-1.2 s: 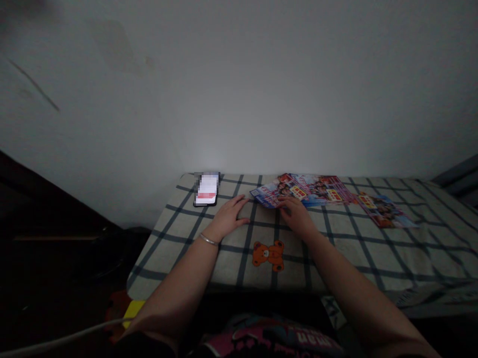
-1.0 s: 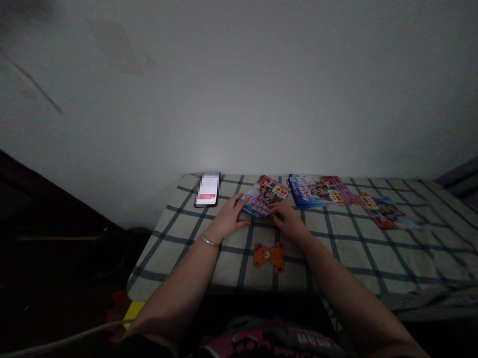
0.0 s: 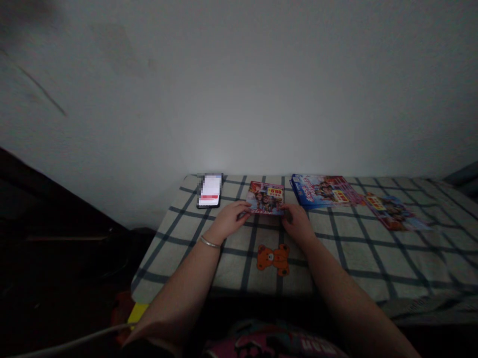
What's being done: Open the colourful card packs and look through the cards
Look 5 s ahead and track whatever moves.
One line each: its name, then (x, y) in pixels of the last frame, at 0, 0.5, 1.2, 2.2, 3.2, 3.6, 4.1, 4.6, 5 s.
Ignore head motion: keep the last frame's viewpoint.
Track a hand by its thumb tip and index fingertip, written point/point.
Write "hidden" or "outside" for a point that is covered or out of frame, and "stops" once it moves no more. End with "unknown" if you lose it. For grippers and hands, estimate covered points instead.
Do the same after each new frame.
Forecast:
left hand: (248, 215)/(252, 214) (246, 221)/(253, 211) (246, 211)/(248, 212) (245, 212)/(245, 208) (257, 222)/(263, 217) (258, 221)/(264, 214) (260, 216)/(262, 214) (262, 214)/(263, 214) (265, 215)/(267, 213)
right hand: (285, 218)/(279, 210) (287, 217)/(281, 216) (288, 214)/(285, 211) (285, 215)/(282, 210) (275, 219)/(271, 217) (271, 216)/(268, 214) (270, 215)/(267, 214) (273, 212)/(269, 212) (270, 215)/(267, 215)

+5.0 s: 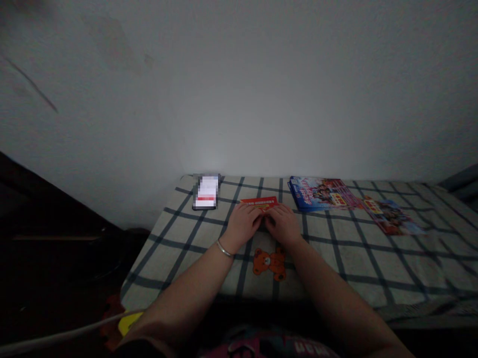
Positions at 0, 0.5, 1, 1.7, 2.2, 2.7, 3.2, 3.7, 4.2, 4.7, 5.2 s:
left hand: (262, 217)/(264, 216) (259, 215)/(260, 215) (253, 211)/(254, 211) (253, 212)/(254, 212) (259, 218)/(261, 217) (255, 215)/(257, 215) (248, 212)/(250, 210) (246, 211)/(248, 210) (246, 207)/(247, 205) (249, 213)/(246, 200) (251, 213)/(241, 202)
right hand: (267, 217)/(264, 217) (270, 217)/(267, 215) (276, 212)/(273, 211) (268, 216)/(265, 214) (263, 217)/(262, 217) (268, 216)/(266, 217) (274, 213)/(272, 212) (277, 211)/(275, 212) (269, 218)/(267, 219) (269, 225)/(266, 225) (271, 225)/(268, 224)

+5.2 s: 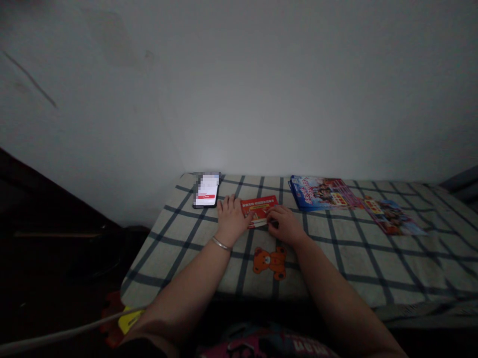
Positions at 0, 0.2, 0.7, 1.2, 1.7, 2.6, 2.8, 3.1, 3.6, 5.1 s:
left hand: (251, 211)/(241, 201) (250, 211)/(242, 202) (249, 208)/(250, 208) (250, 208)/(251, 206) (247, 205)/(251, 202) (254, 216)/(257, 215) (250, 213)/(253, 213) (254, 215)/(255, 213) (251, 213)/(249, 203) (254, 214)/(257, 209)
right hand: (271, 224)/(268, 223) (270, 225)/(268, 223) (272, 218)/(269, 214) (277, 214)/(277, 195) (279, 210)/(279, 203) (278, 212)/(272, 203) (275, 214)/(269, 210) (266, 223)/(259, 221) (264, 225)/(261, 225) (266, 211)/(265, 211)

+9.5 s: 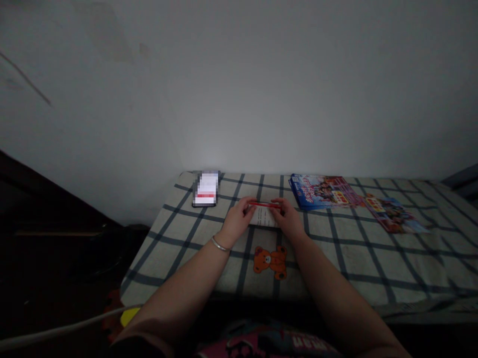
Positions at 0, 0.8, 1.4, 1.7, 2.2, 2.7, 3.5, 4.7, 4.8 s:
left hand: (254, 207)/(256, 200) (253, 206)/(254, 202) (252, 206)/(254, 203) (251, 206)/(253, 201) (251, 206)/(253, 204) (249, 205)/(252, 203) (250, 209)/(251, 208) stops
right hand: (271, 209)/(271, 203) (271, 208)/(270, 205) (274, 208)/(272, 204) (273, 208)/(272, 205) (273, 208)/(272, 207) (273, 208)/(273, 207) (271, 211)/(271, 209) (262, 216)/(260, 210) (261, 216)/(260, 210)

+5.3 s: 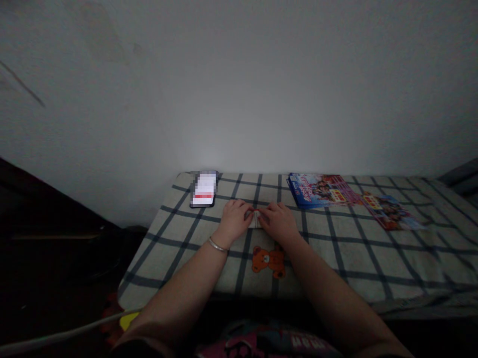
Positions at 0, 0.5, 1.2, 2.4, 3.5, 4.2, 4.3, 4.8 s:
left hand: (252, 214)/(253, 211) (257, 221)/(257, 214) (252, 221)/(255, 213) (244, 218)/(252, 213) (249, 219)/(251, 209) (255, 228)/(255, 210) (254, 226)/(256, 212) (251, 218)/(255, 211)
right hand: (259, 217)/(259, 211) (263, 218)/(259, 211) (269, 219)/(260, 209) (271, 217)/(261, 211) (276, 210)/(273, 206) (269, 215)/(269, 210) (269, 215)/(268, 213) (278, 209)/(275, 209)

